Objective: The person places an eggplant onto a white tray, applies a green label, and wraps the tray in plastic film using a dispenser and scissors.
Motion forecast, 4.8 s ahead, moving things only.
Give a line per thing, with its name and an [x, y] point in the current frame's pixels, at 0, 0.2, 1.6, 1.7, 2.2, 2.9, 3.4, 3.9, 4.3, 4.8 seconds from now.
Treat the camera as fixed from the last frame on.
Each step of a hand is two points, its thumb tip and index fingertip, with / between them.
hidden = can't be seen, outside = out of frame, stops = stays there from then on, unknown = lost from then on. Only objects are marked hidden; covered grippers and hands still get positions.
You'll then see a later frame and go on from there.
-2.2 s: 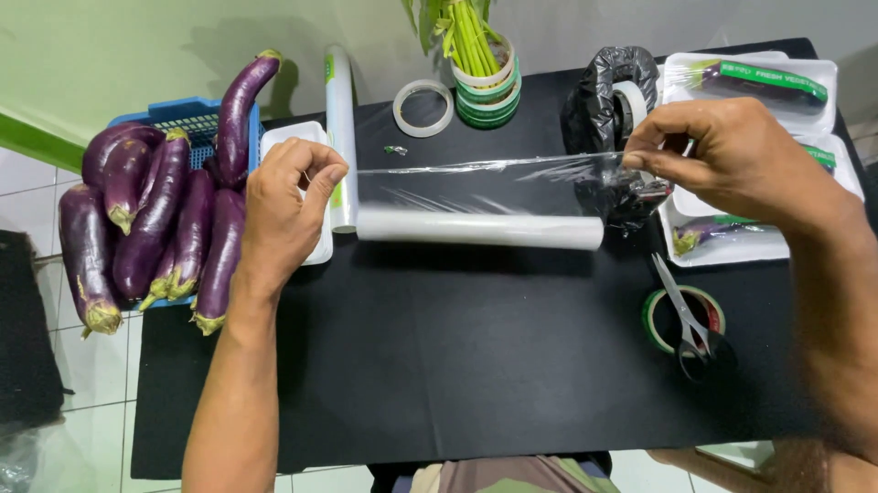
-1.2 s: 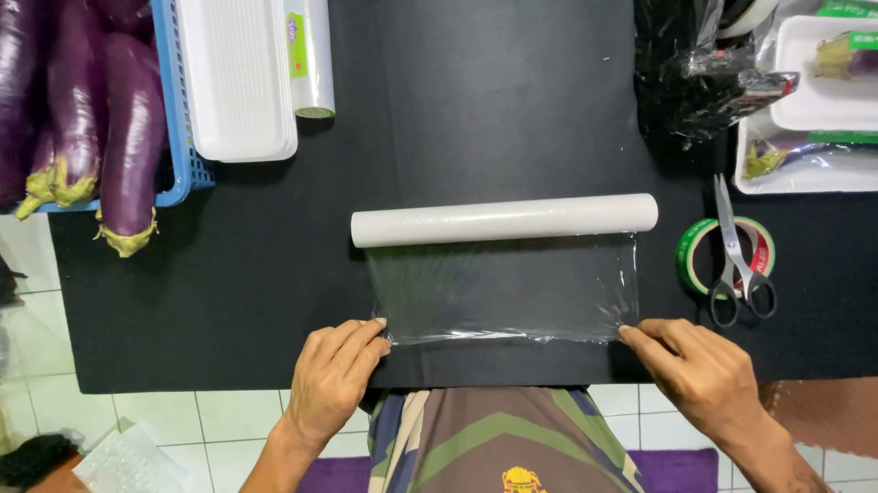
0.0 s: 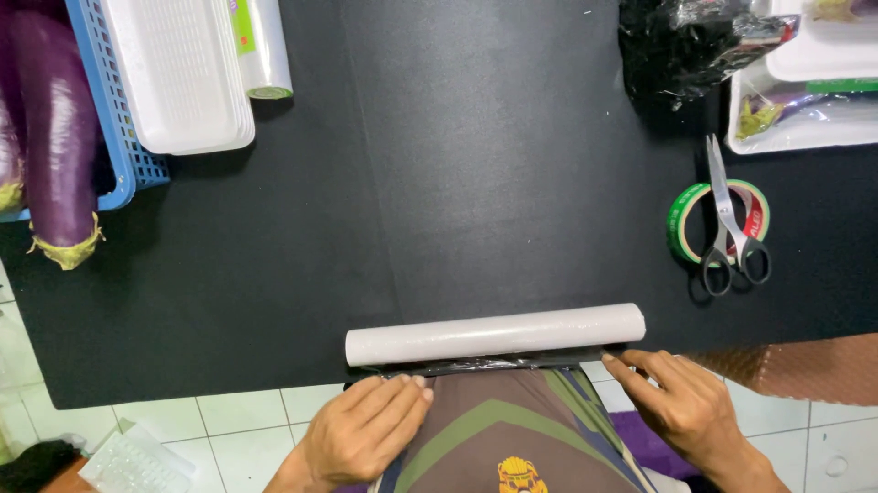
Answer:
white roll of clear cling film: [495, 336] [495, 338] [484, 278] [481, 277] [486, 263] [475, 213] [484, 151] [478, 114] [480, 107] [483, 142]
left hand: [425, 404]/[424, 398] [459, 390]/[468, 382] [552, 382]/[572, 372] [576, 378]/[601, 369] [590, 402]/[629, 322] [589, 407]/[640, 327] [592, 392]/[616, 340] [600, 395]/[615, 340] [605, 381]/[616, 347] [603, 369]/[656, 295]
right hand: [636, 366]/[610, 357] [641, 367]/[610, 358] [501, 237]/[516, 204] [499, 235]/[511, 203] [509, 176]/[515, 146] [462, 144]/[495, 87] [405, 87]/[459, 25] [429, 23]/outside [428, 20]/outside [444, 147]/[471, 76]

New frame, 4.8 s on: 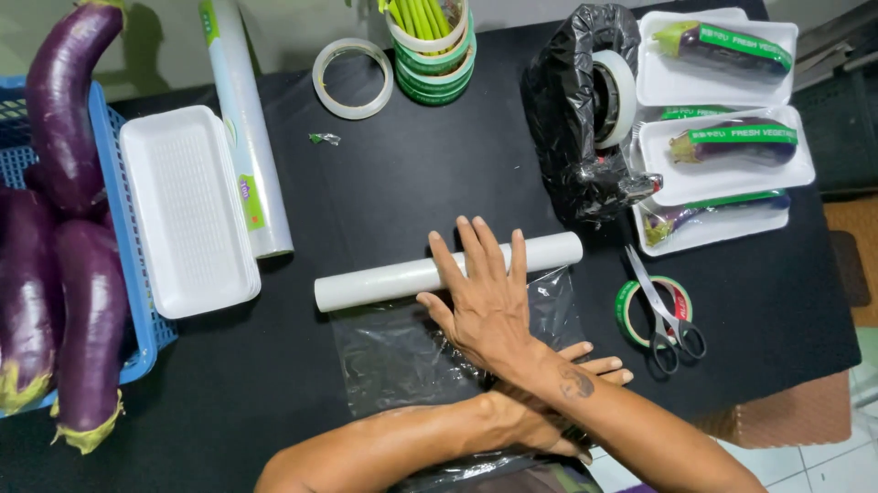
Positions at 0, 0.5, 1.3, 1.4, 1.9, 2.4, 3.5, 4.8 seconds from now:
white roll of clear cling film: [449, 273] [437, 229] [439, 232] [439, 232] [436, 199] [435, 178] [419, 130] [424, 120]
left hand: [589, 463]/[619, 383] [590, 463]/[605, 389] [592, 460]/[616, 391] [593, 458]/[618, 393] [599, 456]/[607, 382] [602, 454]/[571, 419] [606, 445]/[644, 396] [607, 444]/[623, 389]
right hand: [417, 290]/[432, 233] [386, 208]/[405, 150] [385, 228]/[434, 229] [385, 226]/[435, 228] [390, 140]/[415, 90] [424, 173]/[448, 109] [423, 112]/[424, 89] [369, 200]/[379, 167]

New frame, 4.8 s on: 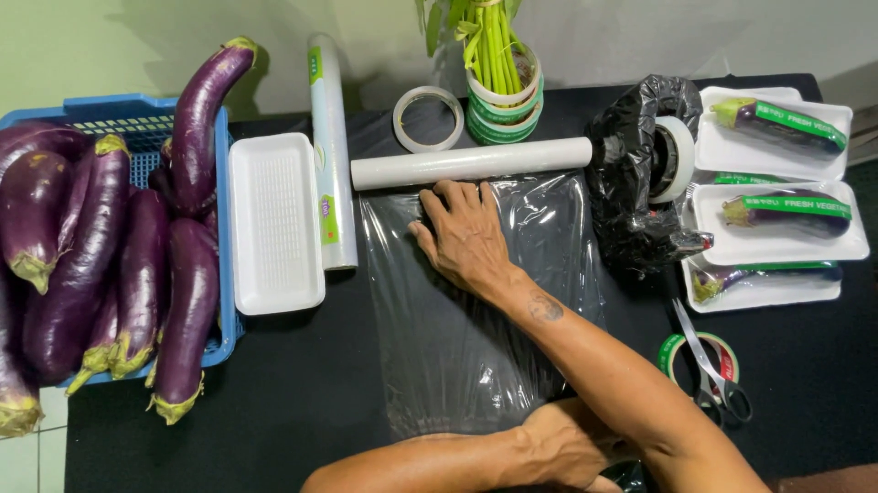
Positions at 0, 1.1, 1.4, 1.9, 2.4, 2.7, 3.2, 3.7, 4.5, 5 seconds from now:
left hand: outside/[641, 441] outside/[659, 444] outside/[639, 448] [614, 458]/[638, 436] outside/[626, 487] outside/[612, 444] outside/[646, 446] [640, 489]/[658, 438] outside/[431, 449] [353, 307]/[325, 289]
right hand: [411, 228]/[423, 199] [493, 194]/[500, 184] [479, 208]/[481, 184] [407, 220]/[407, 192] [401, 223]/[410, 192] [484, 208]/[498, 182] [535, 208]/[545, 186] [673, 371]/[659, 351] [668, 492]/[687, 477] [605, 391]/[608, 393]

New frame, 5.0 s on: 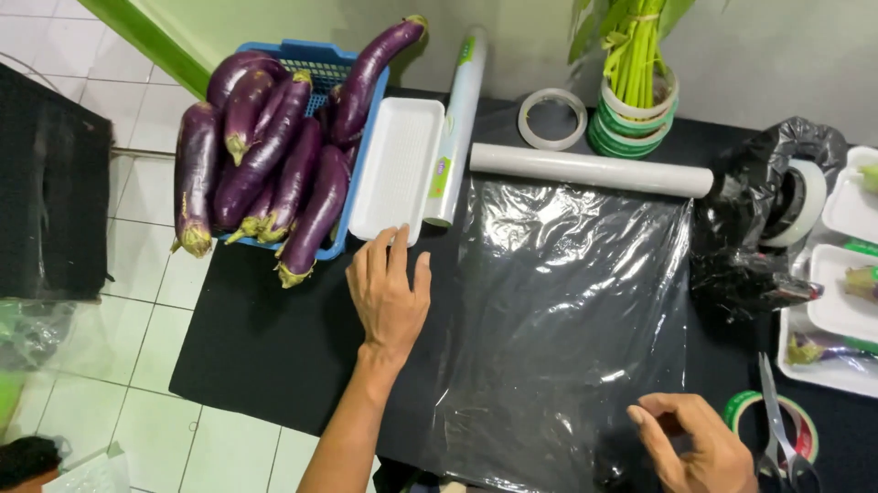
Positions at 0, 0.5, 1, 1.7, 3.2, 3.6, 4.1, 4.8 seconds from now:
white roll of clear cling film: [591, 170] [591, 170] [591, 170] [591, 170] [591, 170] [591, 170] [595, 166] [631, 176]
white foam tray: [397, 170] [396, 140] [379, 361] [408, 314] [364, 312] [363, 315] [410, 334] [579, 349]
short purple eggplant: [246, 112] [246, 112] [246, 112] [220, 113] [373, 320] [372, 321] [422, 347] [601, 365]
left hand: [425, 255]/[407, 232] [374, 197]/[380, 216] [378, 426]/[380, 433] [272, 100]/[228, 81] [397, 345]/[348, 292] [398, 345]/[346, 292] [427, 381]/[406, 312] [568, 396]/[595, 322]
right hand: [639, 411]/[642, 415] [614, 402]/[619, 400] [607, 404]/[609, 397] [589, 406]/[590, 402] [446, 443]/[452, 435] [445, 434]/[461, 438] [533, 459]/[540, 459] [532, 492]/[529, 489]

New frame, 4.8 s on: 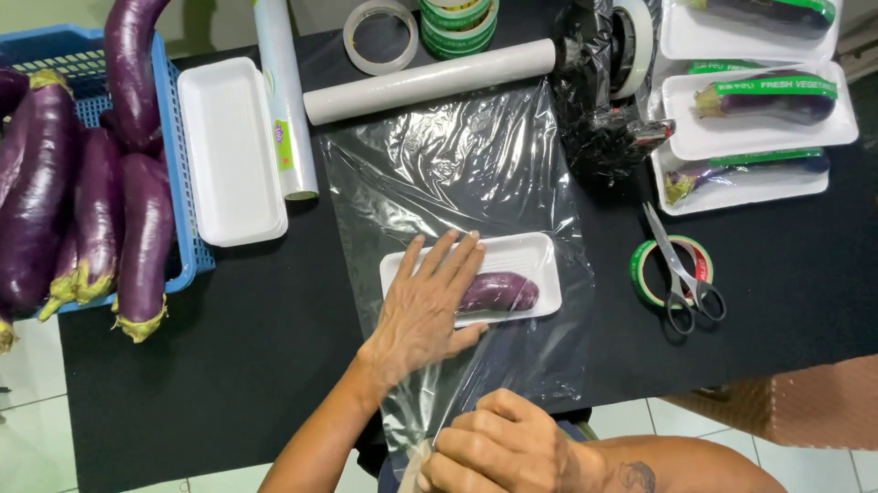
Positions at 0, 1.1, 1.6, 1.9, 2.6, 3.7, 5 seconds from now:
white roll of clear cling film: [431, 82] [415, 85] [401, 82] [404, 83] [387, 93] [400, 99] [411, 92]
short purple eggplant: [488, 293] [469, 287] stops
left hand: [484, 327]/[482, 247] [384, 370]/[391, 376] [373, 376]/[377, 379] [357, 405]/[361, 406] [358, 416]/[364, 416] [359, 417]/[354, 418] [491, 395]/[509, 385]
right hand: [428, 469]/[430, 463] [589, 357]/[590, 352] [603, 351]/[597, 355] [641, 382]/[638, 394] [633, 400]/[633, 415] [615, 396]/[629, 413] [552, 302]/[569, 307]

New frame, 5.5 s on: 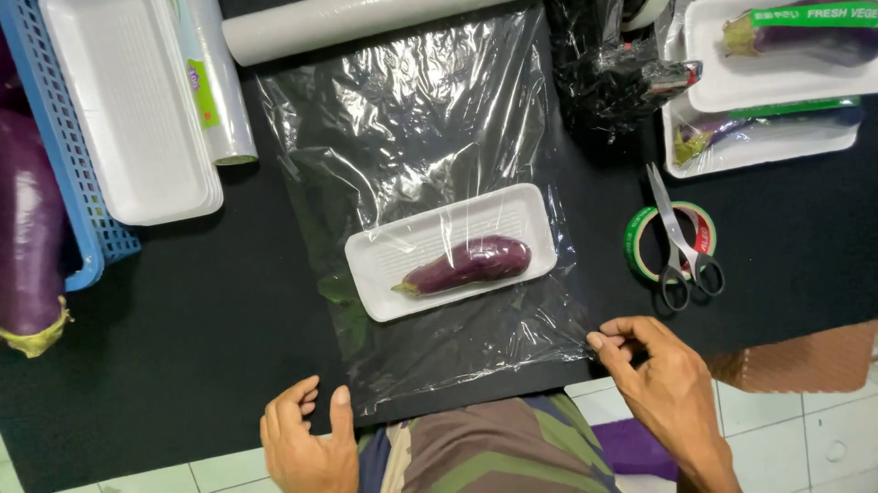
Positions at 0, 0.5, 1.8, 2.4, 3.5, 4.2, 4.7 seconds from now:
white roll of clear cling film: [364, 18] [315, 26] [289, 43] [284, 37] [273, 48] [334, 18] [334, 18]
white foam tray: [450, 252] [450, 252] [450, 252] [450, 252] [450, 252] [409, 232] [402, 230]
short purple eggplant: [466, 266] [466, 266] [466, 266] [466, 266] [466, 266] [426, 246] [421, 237]
left hand: [352, 386]/[326, 381] [343, 398]/[343, 406] [377, 397]/[352, 326] [341, 425]/[306, 358] [329, 413]/[300, 370] [390, 293]/[395, 251] [367, 273]/[381, 237]
right hand: [596, 338]/[602, 338] [583, 350]/[586, 357] [595, 360]/[593, 371] [604, 364]/[610, 375] [579, 358]/[596, 374] [478, 277]/[467, 238] [476, 255]/[460, 212]

